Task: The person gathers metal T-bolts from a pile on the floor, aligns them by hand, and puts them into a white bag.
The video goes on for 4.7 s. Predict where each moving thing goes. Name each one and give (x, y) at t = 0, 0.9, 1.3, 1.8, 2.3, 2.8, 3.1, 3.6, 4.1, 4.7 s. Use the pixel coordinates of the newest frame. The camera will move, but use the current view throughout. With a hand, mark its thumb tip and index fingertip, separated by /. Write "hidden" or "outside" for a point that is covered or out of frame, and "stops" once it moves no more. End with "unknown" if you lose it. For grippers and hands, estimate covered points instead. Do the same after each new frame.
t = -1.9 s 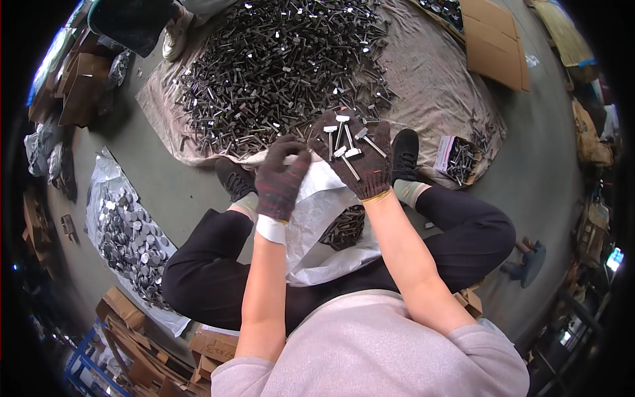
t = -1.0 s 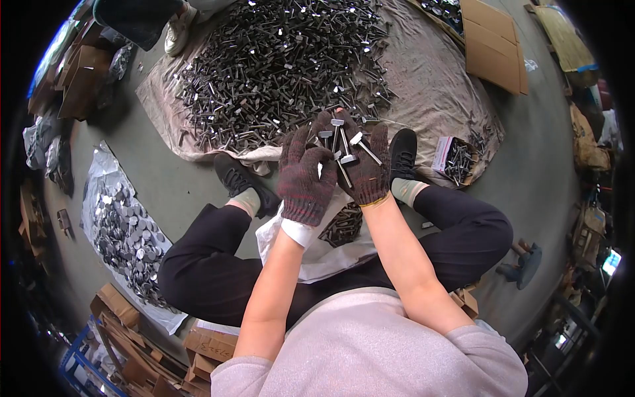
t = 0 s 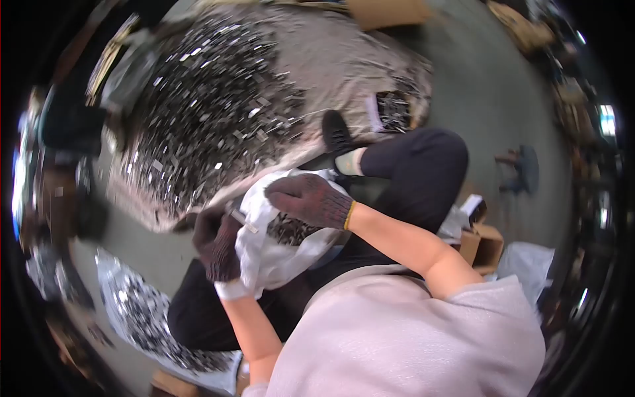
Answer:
single metal T-bolt: (239, 218) (259, 167) (295, 149) (292, 155) (274, 188) (249, 199) (255, 200) (258, 195) (257, 204) (256, 200)
small flat metal blade: hidden hidden hidden (428, 148) (286, 160) (242, 205) (247, 207) (252, 185) (248, 192) (246, 182)
left hand: (227, 215)/(225, 211) (247, 147)/(253, 146) (285, 142)/(276, 140) (281, 153)/(274, 147) (259, 190)/(254, 182) (250, 208)/(242, 194) (257, 210)/(247, 195) (261, 199)/(249, 192) (246, 201)/(242, 186) (255, 199)/(246, 188)
right hand: (272, 205)/(267, 195) (404, 180)/(402, 186) (401, 181)/(402, 188) (420, 152)/(420, 151) (292, 155)/(281, 151) (246, 207)/(242, 201) (249, 207)/(245, 202) (252, 183)/(248, 183) (251, 188)/(246, 188) (252, 181)/(247, 183)

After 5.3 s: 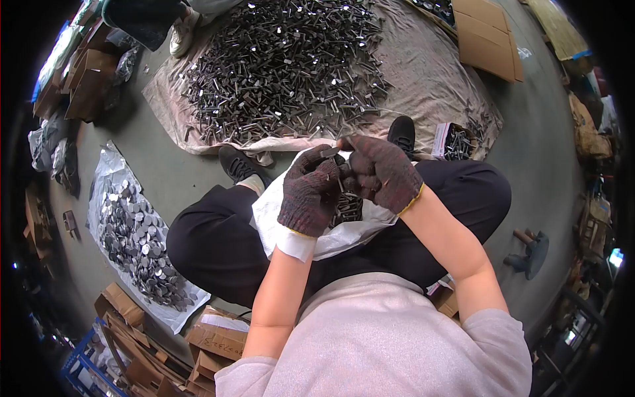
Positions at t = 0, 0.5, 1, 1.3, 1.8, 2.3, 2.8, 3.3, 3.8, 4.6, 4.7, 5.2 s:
single metal T-bolt: (337, 174) (333, 163) (331, 167) (339, 165) (342, 161) (343, 166) hidden hidden hidden hidden hidden hidden
small flat metal blade: (330, 152) (340, 137) (355, 145) (363, 142) (363, 153) (370, 132) (545, 169) hidden hidden hidden hidden hidden
left hand: (330, 169)/(326, 146) (341, 167)/(335, 151) (341, 175)/(331, 157) (343, 176)/(333, 159) (343, 170)/(334, 144) (339, 174)/(350, 150) (337, 202)/(336, 189) (281, 167)/(292, 139) (240, 121)/(246, 107) (243, 115)/(243, 100) (245, 115)/(246, 100) (254, 117)/(255, 105)
right hand: (354, 134)/(342, 145) (330, 151)/(335, 156) (340, 150)/(342, 161) (349, 151)/(342, 157) (348, 162)/(348, 163) (361, 153)/(352, 156) (553, 151)/(539, 142) (472, 200)/(470, 201) (533, 119)/(533, 112) (328, 110)/(334, 90) (331, 106)/(333, 91) (345, 93)/(348, 87)

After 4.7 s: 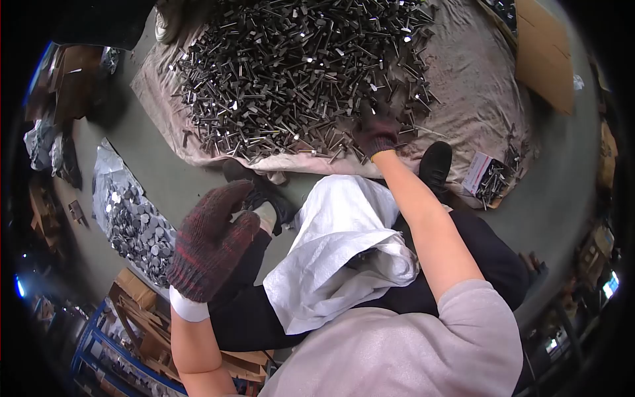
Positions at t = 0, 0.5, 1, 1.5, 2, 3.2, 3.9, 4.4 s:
bunch of metal T-bolts: hidden (396, 110) (352, 134) (334, 139) (337, 159) (347, 243) (347, 248) (358, 264)
left hand: (248, 221)/(245, 186) (260, 218)/(260, 186) (325, 113)/(344, 102) (293, 123)/(343, 104) (287, 138)/(360, 106) (296, 216)/(399, 186) (288, 227)/(383, 185) (300, 243)/(406, 208)
right hand: (360, 123)/(364, 103) (382, 113)/(385, 103) (374, 151)/(372, 123) (379, 171)/(384, 153) (353, 202)/(365, 189) (413, 196)/(429, 176) (388, 257)/(404, 241) (456, 190)/(436, 166)

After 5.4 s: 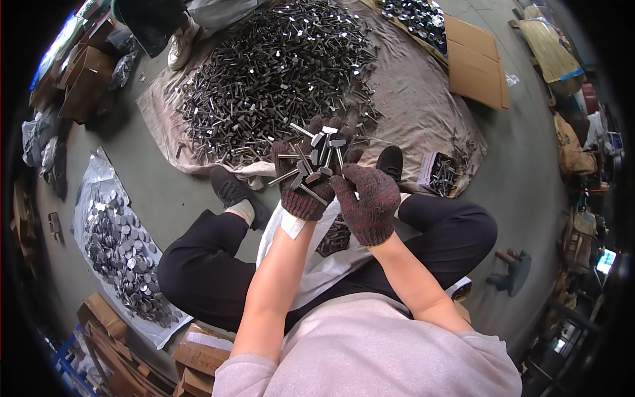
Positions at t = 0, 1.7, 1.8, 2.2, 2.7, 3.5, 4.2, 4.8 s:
bunch of metal T-bolts: (314, 161) (323, 134) (353, 144) (347, 140) (354, 145) (360, 147) (380, 213) hidden
white woven bag: (322, 248) (322, 248) (322, 248) (322, 248) (322, 248) (322, 248) (314, 240) (317, 233)
left hand: (271, 142)/(319, 116) (304, 119)/(325, 112) (323, 114)/(327, 105) (262, 134)/(265, 125) (298, 154)/(296, 144) (307, 157)/(303, 148) (297, 225)/(288, 193) (286, 206)/(286, 190)
right hand: (337, 179)/(345, 171) (317, 120)/(313, 111) (353, 104)/(320, 97) (379, 122)/(345, 108) (387, 127)/(351, 113) (397, 131)/(356, 113) (405, 178)/(375, 185) (331, 270)/(340, 260)

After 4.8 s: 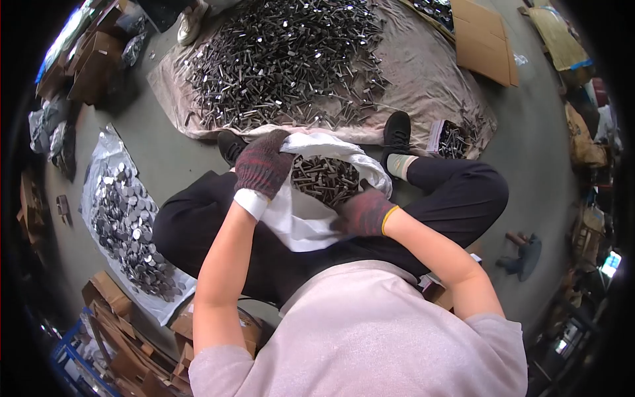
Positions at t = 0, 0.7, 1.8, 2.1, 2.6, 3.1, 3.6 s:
left hand: (289, 149)/(290, 134) (309, 164)/(297, 127) (255, 85)/(251, 86) (253, 87)/(251, 84) (253, 88)/(252, 85) (262, 86)/(258, 86) (263, 86)/(259, 88)
right hand: (335, 221)/(346, 214) (324, 223)/(321, 210) (325, 97)/(319, 87) (307, 115)/(299, 112) (358, 78)/(370, 66) (342, 103)/(355, 84) (347, 95)/(353, 91)

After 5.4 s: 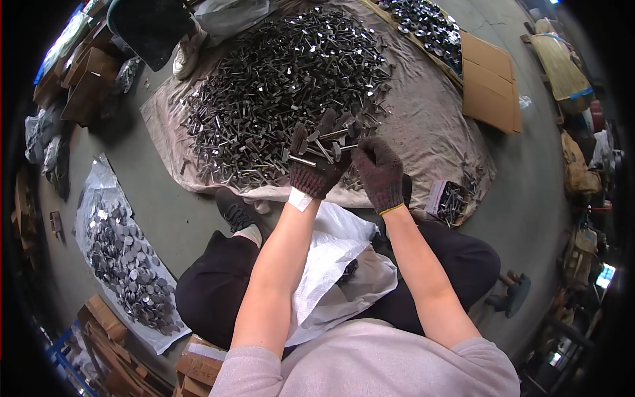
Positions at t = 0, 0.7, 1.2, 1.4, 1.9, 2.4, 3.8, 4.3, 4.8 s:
bunch of metal T-bolts: (322, 147) (330, 151) (338, 161) (340, 163) (345, 185) (334, 190) (362, 178) (369, 179) (379, 184)
left hand: (308, 129)/(339, 114) (301, 128)/(341, 117) (307, 134)/(347, 117) (306, 134)/(351, 119) (314, 155)/(359, 139) (305, 162)/(345, 142) (253, 153)/(276, 150) (300, 166)/(308, 162) (313, 169)/(313, 161)
right hand: (357, 151)/(360, 145) (354, 166)/(362, 156) (363, 165)/(367, 157) (386, 151)/(391, 139) (389, 163)/(386, 151) (363, 217)/(372, 203) (398, 160)/(360, 142) (409, 163)/(367, 146) (414, 167)/(378, 150)

